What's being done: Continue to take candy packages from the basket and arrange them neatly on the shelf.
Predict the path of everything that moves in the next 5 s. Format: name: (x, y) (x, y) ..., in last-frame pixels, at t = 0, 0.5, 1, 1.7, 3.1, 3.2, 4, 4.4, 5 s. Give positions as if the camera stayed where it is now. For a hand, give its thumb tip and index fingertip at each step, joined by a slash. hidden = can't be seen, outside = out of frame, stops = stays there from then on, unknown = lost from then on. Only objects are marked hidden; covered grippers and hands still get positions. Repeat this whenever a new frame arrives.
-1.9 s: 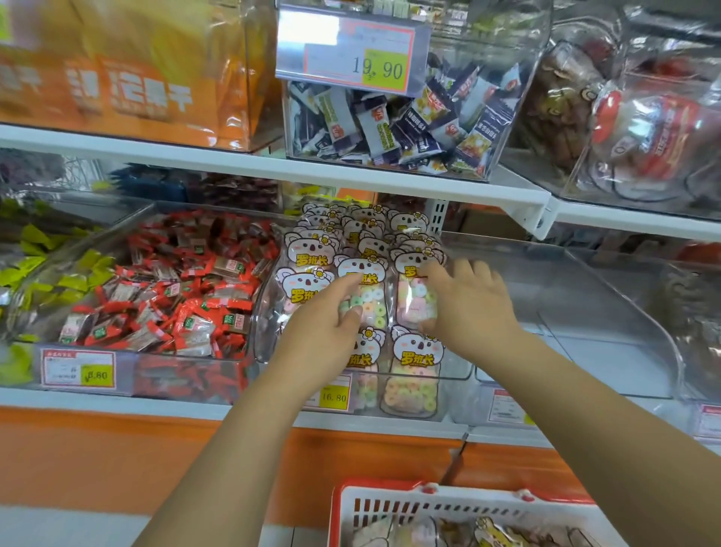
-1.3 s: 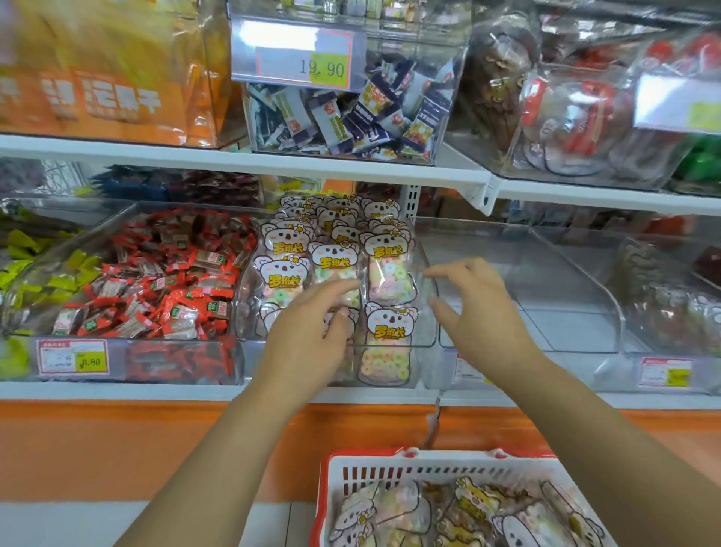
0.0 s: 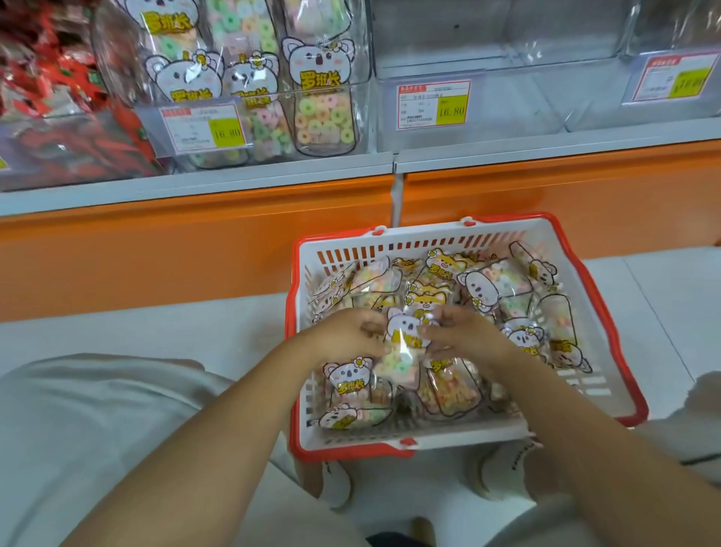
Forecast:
koala candy packet: (402, 345) (351, 321) (347, 309) (340, 307) (187, 44) outside hidden hidden hidden
koala candy packet: (355, 417) (355, 417) (355, 417) (393, 342) (233, 40) outside (239, 52) (264, 71) (256, 65)
left hand: (389, 348)/(389, 325) (360, 323)/(360, 302) (351, 307)/(346, 295) (342, 303)/(338, 291) (199, 93)/(165, 6) (113, 22)/outside (155, 62)/(159, 62) (176, 16)/outside (146, 7)/outside
right hand: (416, 328)/(425, 325) (447, 331)/(438, 325) (388, 395)/(381, 377) (409, 340)/(402, 338) (235, 73)/(245, 36) (196, 14)/outside (228, 46)/(251, 28) (247, 45)/(264, 7) (247, 36)/(257, 10)

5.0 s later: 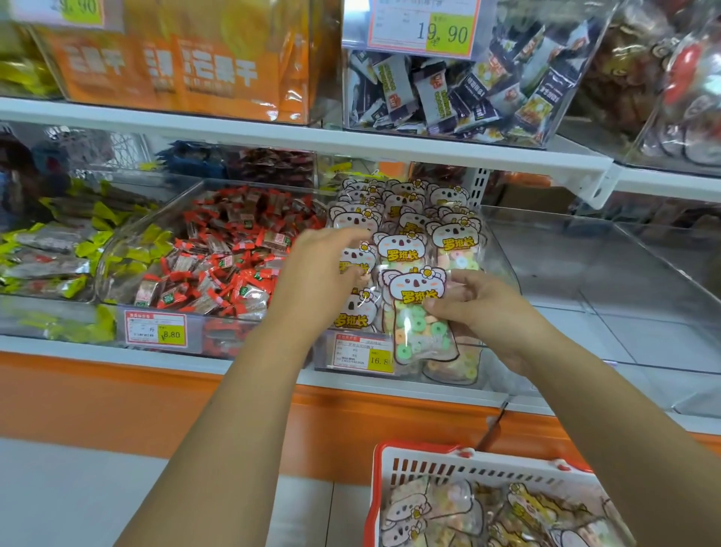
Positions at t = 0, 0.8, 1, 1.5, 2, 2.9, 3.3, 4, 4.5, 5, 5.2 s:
koala candy packet: (419, 315) (348, 285) (350, 286) (356, 282) (356, 283) (348, 283) stops
koala candy packet: (455, 503) (455, 503) (455, 503) (455, 503) (455, 503) (455, 503) (443, 506) (487, 523) (439, 478) (370, 470) (367, 476)
left hand: (353, 266)/(363, 230) (333, 266)/(331, 230) (332, 267)/(334, 235) (371, 288)/(362, 232) (374, 292)/(363, 231) outside/(448, 525) (430, 525)/(430, 495) (433, 540)/(433, 515) (445, 496)/(444, 491) (367, 472)/(369, 467) (364, 474)/(367, 473)
right hand: (426, 301)/(432, 281) (353, 287)/(364, 236) (390, 273)/(397, 235) (407, 298)/(432, 276) (416, 287)/(419, 272) outside (462, 490)/(465, 501) outside (502, 528)/(484, 519) (416, 500)/(426, 535) (429, 534)/(441, 535)

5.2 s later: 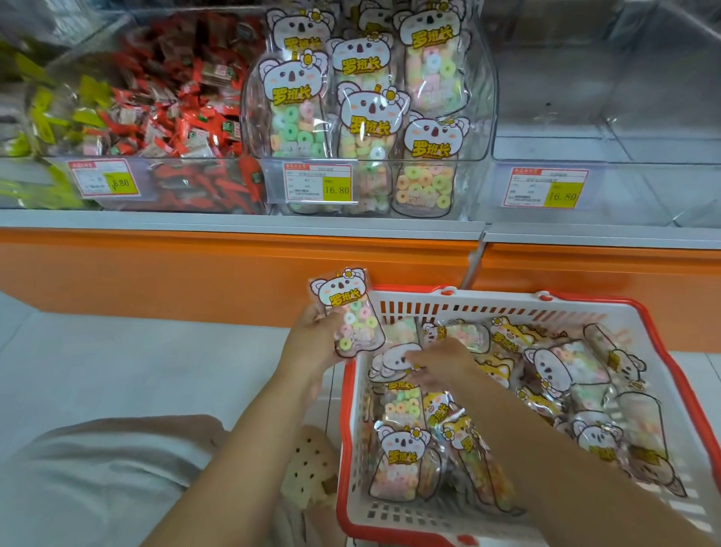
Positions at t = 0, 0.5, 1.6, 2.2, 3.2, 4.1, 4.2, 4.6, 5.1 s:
koala candy packet: (349, 312) (381, 326) (405, 318) (408, 330) (419, 50) (418, 81) hidden hidden hidden
koala candy packet: (397, 348) (468, 330) (447, 337) (440, 334) (467, 66) (447, 100) (446, 109) (438, 102) (436, 114)
left hand: (341, 308)/(345, 307) (371, 311)/(373, 309) (425, 328)/(403, 305) (424, 302)/(412, 302) (400, 71)/(393, 18) (419, 122)/(401, 54) (416, 127)/(400, 58) (411, 136)/(409, 61) (410, 145)/(408, 56)
right hand: (409, 355)/(420, 355) (486, 334)/(481, 335) (452, 331)/(451, 335) (442, 331)/(446, 314) (466, 61)/(485, 17) (438, 95)/outside (437, 113)/outside (430, 135)/(432, 37) (452, 158)/(442, 97)

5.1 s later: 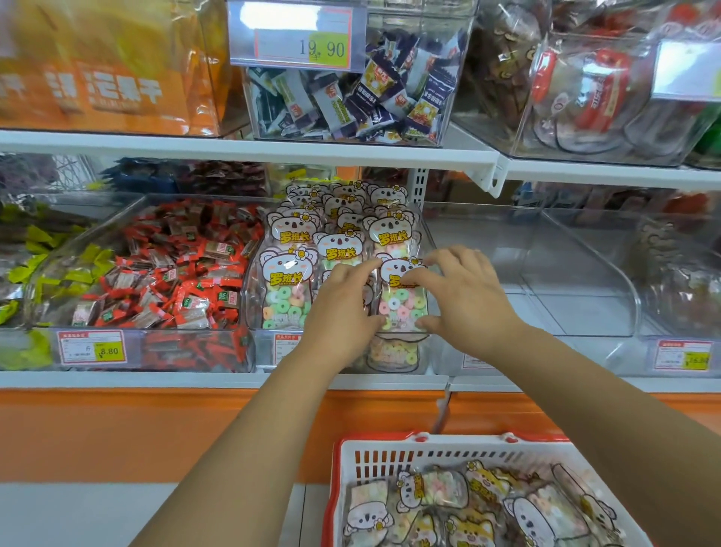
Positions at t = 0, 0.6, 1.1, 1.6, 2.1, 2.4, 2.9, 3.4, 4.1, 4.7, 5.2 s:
koala candy packet: (402, 294) (408, 292) (407, 296) (404, 298) (406, 314) stops
koala candy packet: (433, 488) (433, 488) (433, 488) (433, 488) (433, 488) (433, 488) (433, 488) (444, 490) (448, 527) (458, 511) (442, 472)
koala candy packet: (545, 515) (545, 515) (545, 515) (545, 515) (545, 515) (545, 515) (545, 515) (545, 515) (533, 521) (502, 511) (478, 502)
left hand: (383, 316)/(378, 254) (392, 315)/(380, 242) (389, 292)/(380, 244) (381, 291)/(377, 281) (390, 297)/(374, 253) (429, 354)/(426, 319) (421, 496)/(425, 493) (435, 501)/(434, 521) (458, 519)/(457, 523) (472, 487)/(470, 494) (476, 526)/(457, 468)
right hand: (417, 326)/(406, 280) (423, 237)/(421, 242) (414, 251)/(418, 252) (411, 219)/(403, 197) (437, 252)/(420, 232) (526, 364)/(512, 350) (503, 503)/(496, 487) (467, 520)/(467, 511) outside/(537, 496) (518, 503)/(516, 528) (475, 498)/(463, 480)

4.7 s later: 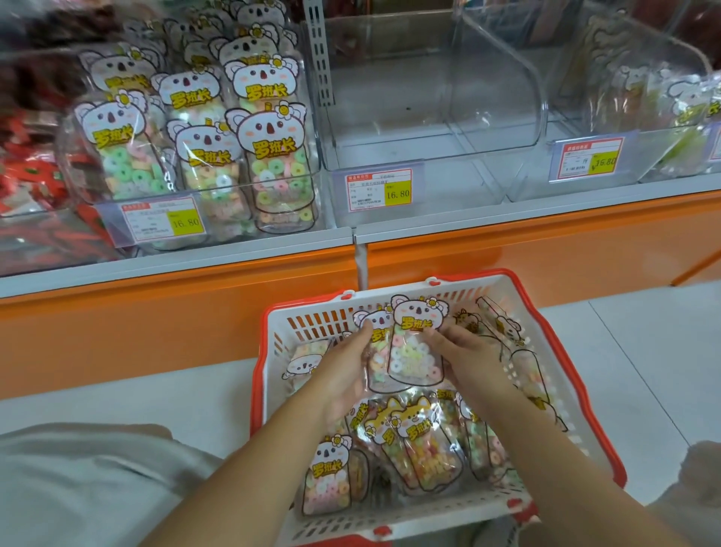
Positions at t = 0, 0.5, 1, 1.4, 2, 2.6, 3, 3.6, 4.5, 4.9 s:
koala candy packet: (379, 348) (345, 316) (185, 141) (168, 85) (189, 124) (194, 125) (177, 118) stops
koala candy packet: (416, 341) (377, 335) (223, 163) (199, 76) (217, 148) (197, 152) (199, 161) (197, 160) (220, 168) (217, 164)
left hand: (383, 326)/(388, 333) (370, 352)/(359, 310) (201, 173)/(187, 130) (119, 98)/(124, 70) (151, 142)/(163, 117) (168, 134)/(161, 121) (123, 85)/(128, 78) (162, 133)/(137, 97) (176, 133)/(161, 96) (176, 126)/(147, 76)
right hand: (424, 330)/(424, 351) (360, 329)/(357, 317) (196, 151)/(194, 120) (175, 75)/(178, 44) (203, 144)/(212, 69) (196, 140)/(185, 89) (184, 51)/(191, 69) (235, 104)/(229, 116) (164, 79)/(167, 67) (188, 105)/(189, 84)

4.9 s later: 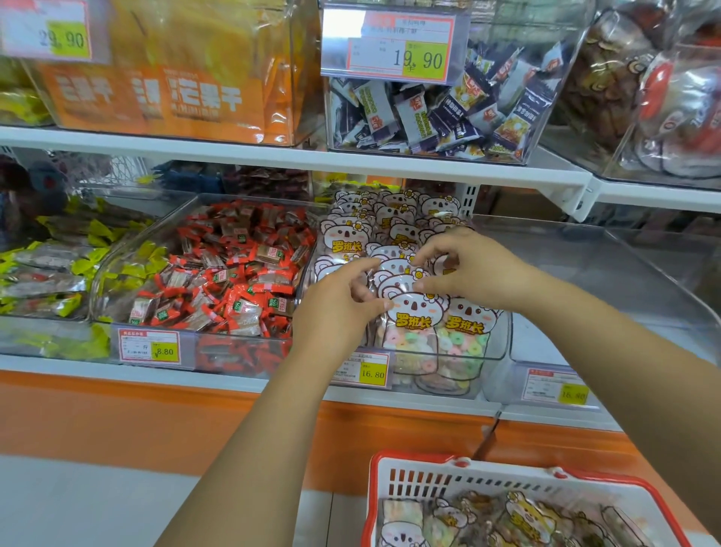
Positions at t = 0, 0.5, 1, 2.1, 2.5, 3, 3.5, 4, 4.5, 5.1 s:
koala candy packet: (412, 329) (412, 330) (404, 333) (398, 335) stops
koala candy packet: hidden hidden hidden outside outside outside outside outside (526, 544) (543, 519)
koala candy packet: hidden hidden hidden outside outside outside outside outside outside (640, 541)
left hand: (392, 295)/(381, 255) (387, 299)/(380, 256) (389, 305)/(378, 255) outside outside (559, 490)/(572, 543) outside/(540, 538) outside/(507, 543) (531, 533)/(545, 543) (554, 528)/(550, 508)
right hand: (410, 284)/(413, 268) (427, 296)/(430, 266) (411, 300)/(412, 265) outside outside outside outside/(618, 546) outside (649, 538)/(634, 530) (645, 546)/(648, 537)

